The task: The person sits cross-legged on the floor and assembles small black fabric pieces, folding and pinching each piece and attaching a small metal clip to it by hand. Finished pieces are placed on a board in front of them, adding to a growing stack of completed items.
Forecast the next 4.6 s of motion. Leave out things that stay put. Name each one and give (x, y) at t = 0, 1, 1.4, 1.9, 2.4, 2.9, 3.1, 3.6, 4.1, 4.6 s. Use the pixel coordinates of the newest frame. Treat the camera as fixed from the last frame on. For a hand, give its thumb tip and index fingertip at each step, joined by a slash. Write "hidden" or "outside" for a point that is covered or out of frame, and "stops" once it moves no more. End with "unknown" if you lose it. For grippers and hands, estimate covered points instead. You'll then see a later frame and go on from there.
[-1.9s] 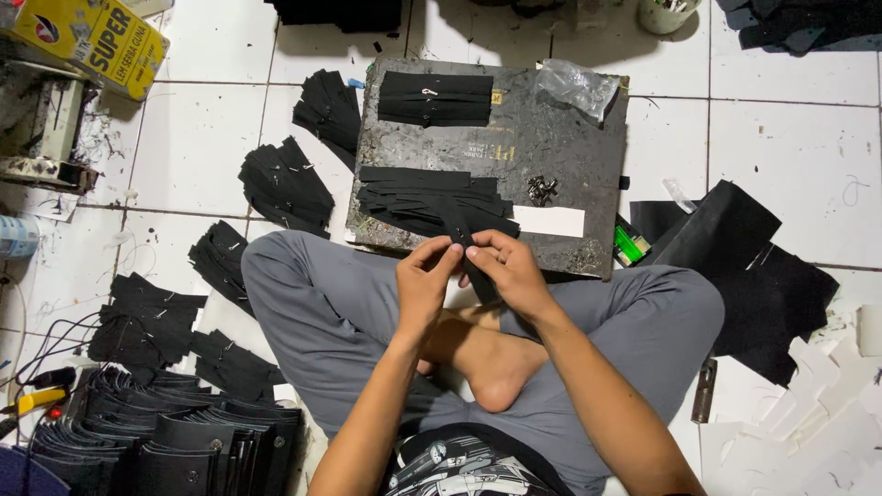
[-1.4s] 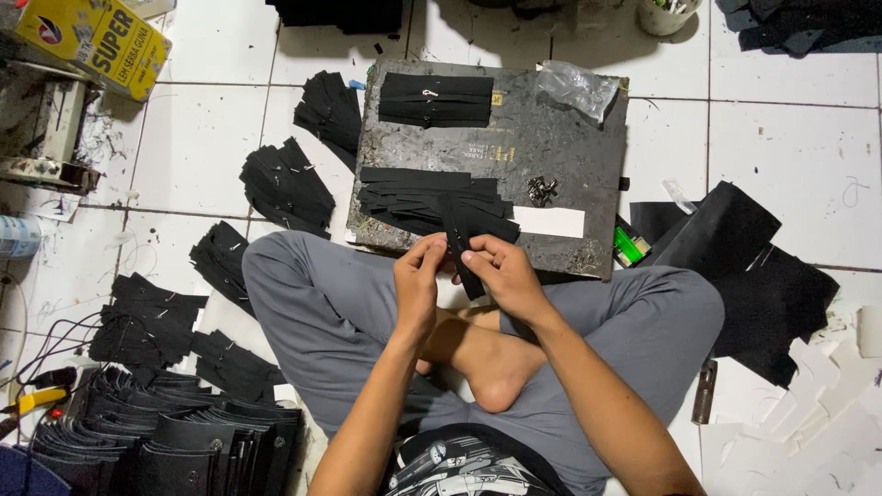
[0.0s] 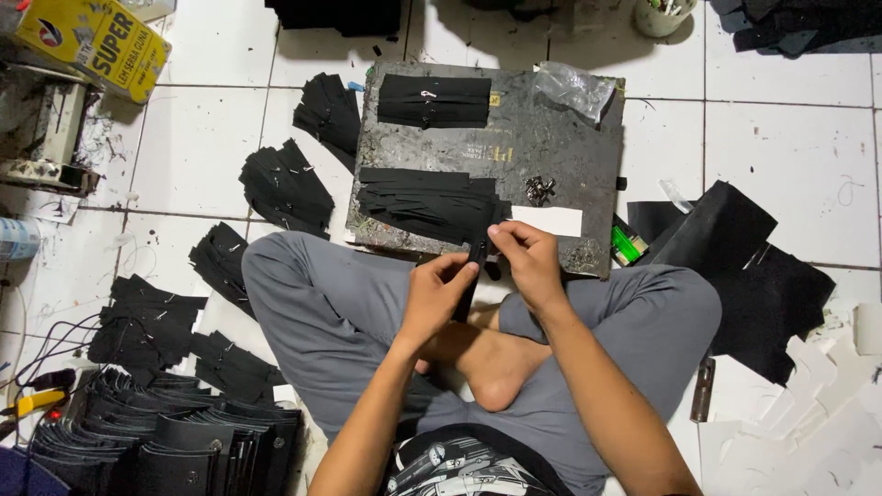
black zipper strip: (477, 259) (461, 242) (446, 236) (450, 237) (446, 236) (448, 236) (452, 239) (461, 248) (460, 248) (446, 240)
left hand: (474, 268)/(476, 265) (442, 218)/(441, 216) (408, 216)/(409, 215) (414, 218)/(414, 217) (403, 217)/(403, 218) (405, 215)/(405, 217) (414, 214)/(414, 219) (441, 230)/(439, 229) (435, 230)/(434, 230) (393, 221)/(395, 223)
right hand: (494, 231)/(490, 239) (473, 255)/(466, 255) (477, 255)/(478, 274) (486, 255)/(485, 272) (484, 259)/(487, 278) (482, 260)/(488, 277) (486, 265)/(480, 261) (479, 267)/(474, 264) (482, 260)/(476, 259) (504, 251)/(490, 229)

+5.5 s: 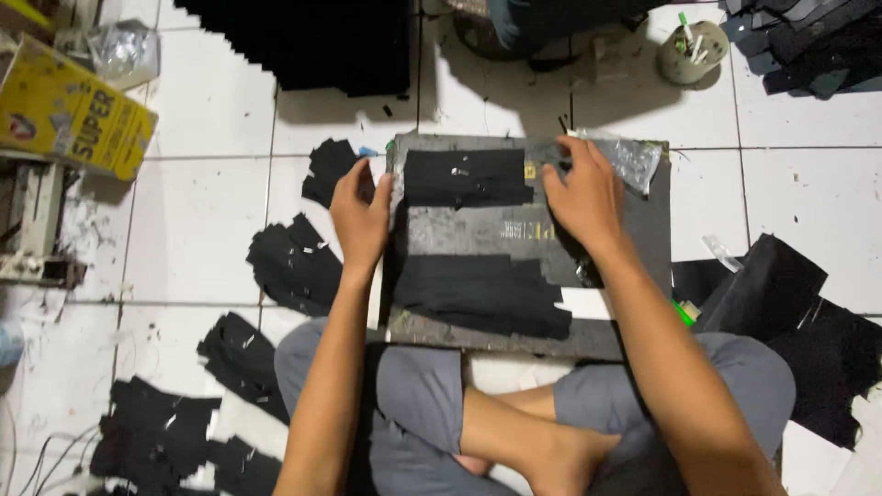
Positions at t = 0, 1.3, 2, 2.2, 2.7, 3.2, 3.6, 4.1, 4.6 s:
black zipper strip: hidden hidden hidden (449, 303) (493, 332) (490, 341) (514, 348) (529, 336) (530, 346)
left hand: (390, 177)/(366, 162) (384, 191)/(381, 169) (372, 285)/(376, 273) (379, 295)/(384, 286) (478, 315)/(491, 319) (447, 308)/(485, 301) (511, 329)/(520, 319) (524, 338)/(526, 333) (519, 334)/(526, 336)
right hand: (548, 170)/(559, 143) (531, 208)/(528, 182) (511, 294)/(517, 283) (501, 290)/(505, 286) (514, 343)/(514, 339) (508, 384)/(512, 385) (538, 346)/(536, 330) stops

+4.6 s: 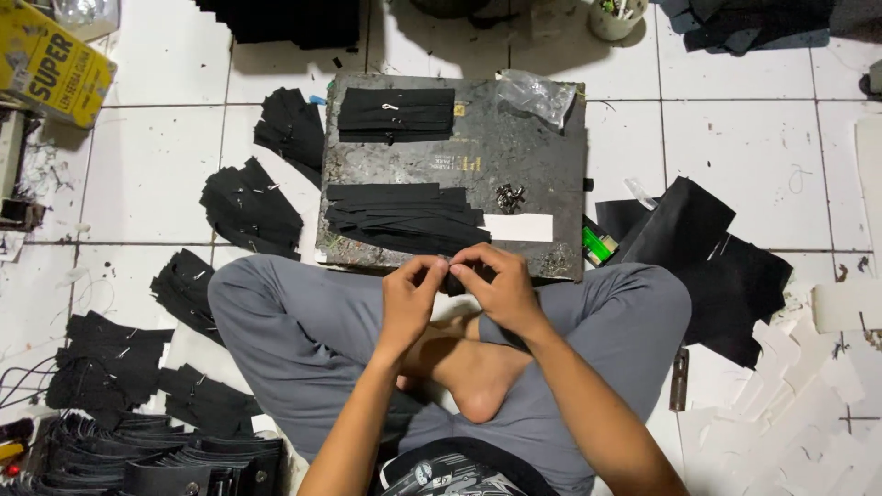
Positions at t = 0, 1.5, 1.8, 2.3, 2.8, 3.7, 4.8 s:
black zipper strip: (451, 276) (435, 265) (432, 262) (430, 262) (433, 266) (452, 267) (446, 266)
small metal zipper slider: hidden hidden (509, 200) (509, 211) (498, 227) (474, 244) (454, 258)
left hand: (442, 266)/(449, 269) (432, 268)/(433, 263) (431, 267)/(431, 261) (429, 267)/(428, 260) (431, 266)/(429, 257) (446, 265)/(447, 263) (447, 268)/(445, 266)
right hand: (455, 269)/(453, 263) (507, 213)/(515, 204) (507, 207)/(508, 205) (524, 211)/(516, 203) (512, 221)/(515, 211) (485, 238)/(480, 232) (463, 266)/(460, 256)

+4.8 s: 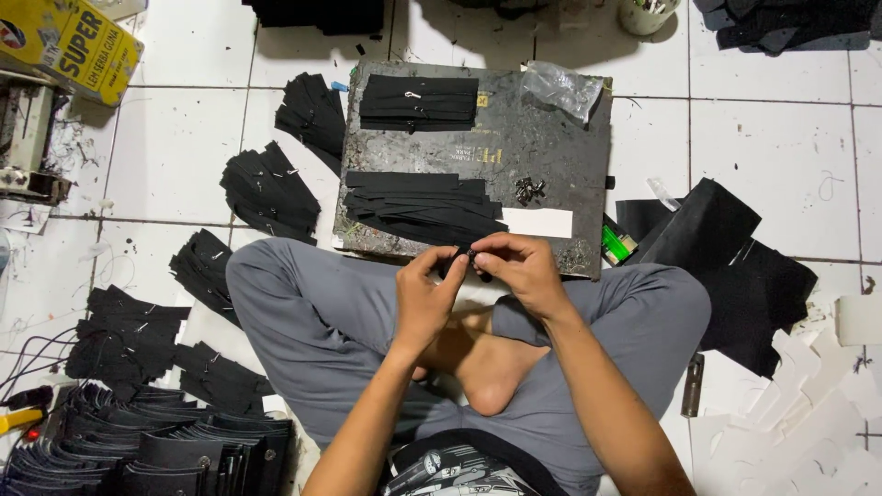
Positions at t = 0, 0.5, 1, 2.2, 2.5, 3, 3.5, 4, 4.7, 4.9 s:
small metal zipper slider: (471, 251) (467, 253) (467, 254) (464, 251) (460, 248) (458, 247) (452, 235) hidden hidden hidden

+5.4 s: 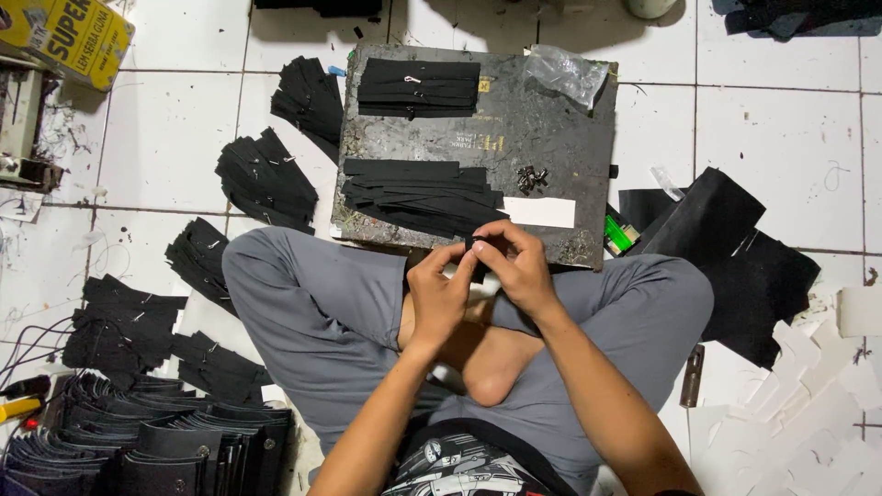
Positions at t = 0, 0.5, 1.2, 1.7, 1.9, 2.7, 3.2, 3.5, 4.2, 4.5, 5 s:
black zipper strip: (475, 254) (474, 254) (455, 245) (455, 249) (457, 252) (453, 252) (450, 250) (451, 253) (431, 194) (411, 95) (416, 94)
small metal zipper slider: hidden hidden (454, 242) (459, 241) (459, 242) (458, 253) (451, 236) (447, 225) (437, 198) (422, 110) (430, 115)
left hand: (475, 253)/(475, 253) (475, 255)/(475, 250) (423, 232)/(427, 225) (439, 243)/(437, 239) (432, 239)/(429, 234) (419, 235)/(419, 236) (420, 237)/(423, 240) (408, 236)/(410, 237) (381, 201)/(378, 198) (374, 113)/(371, 112) (378, 113)/(374, 95)
right hand: (478, 245)/(477, 243) (477, 248)/(479, 247) (478, 259)/(470, 247) (468, 260)/(464, 256) (478, 255)/(466, 251) (476, 258)/(463, 258) (469, 261)/(461, 259) (479, 255)/(465, 260) (511, 197)/(510, 180) (493, 105)/(498, 85) (498, 128)/(501, 101)

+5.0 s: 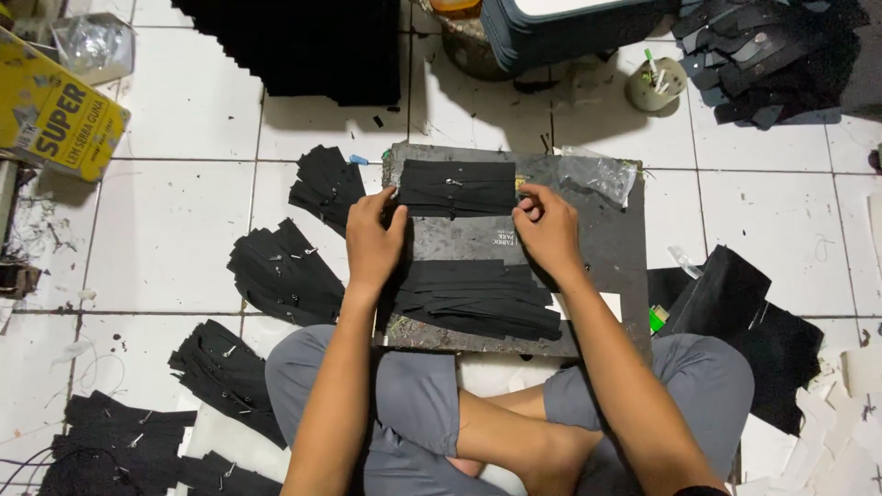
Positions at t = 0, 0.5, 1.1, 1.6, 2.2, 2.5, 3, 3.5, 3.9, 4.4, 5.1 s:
black zipper strip: hidden hidden hidden hidden hidden hidden (479, 326) (493, 341) (499, 357) (517, 351) (501, 357)
left hand: (401, 208)/(395, 189) (405, 212)/(402, 194) (420, 218)/(407, 184) (406, 223)/(398, 204) (426, 305)/(435, 295) (451, 351)/(455, 338) (476, 344)/(477, 323) (480, 337)/(481, 330) (484, 334)/(498, 340) (510, 352)/(510, 339) (493, 349)/(495, 349)
right hand: (517, 216)/(521, 192) (519, 213)/(521, 186) (507, 216)/(514, 187) (511, 236)/(514, 215) (494, 320)/(492, 307) (502, 323)/(499, 317) (497, 315)/(496, 307) (510, 329)/(505, 329) (518, 356)/(516, 355) (520, 345)/(517, 335) (512, 361)/(510, 358)

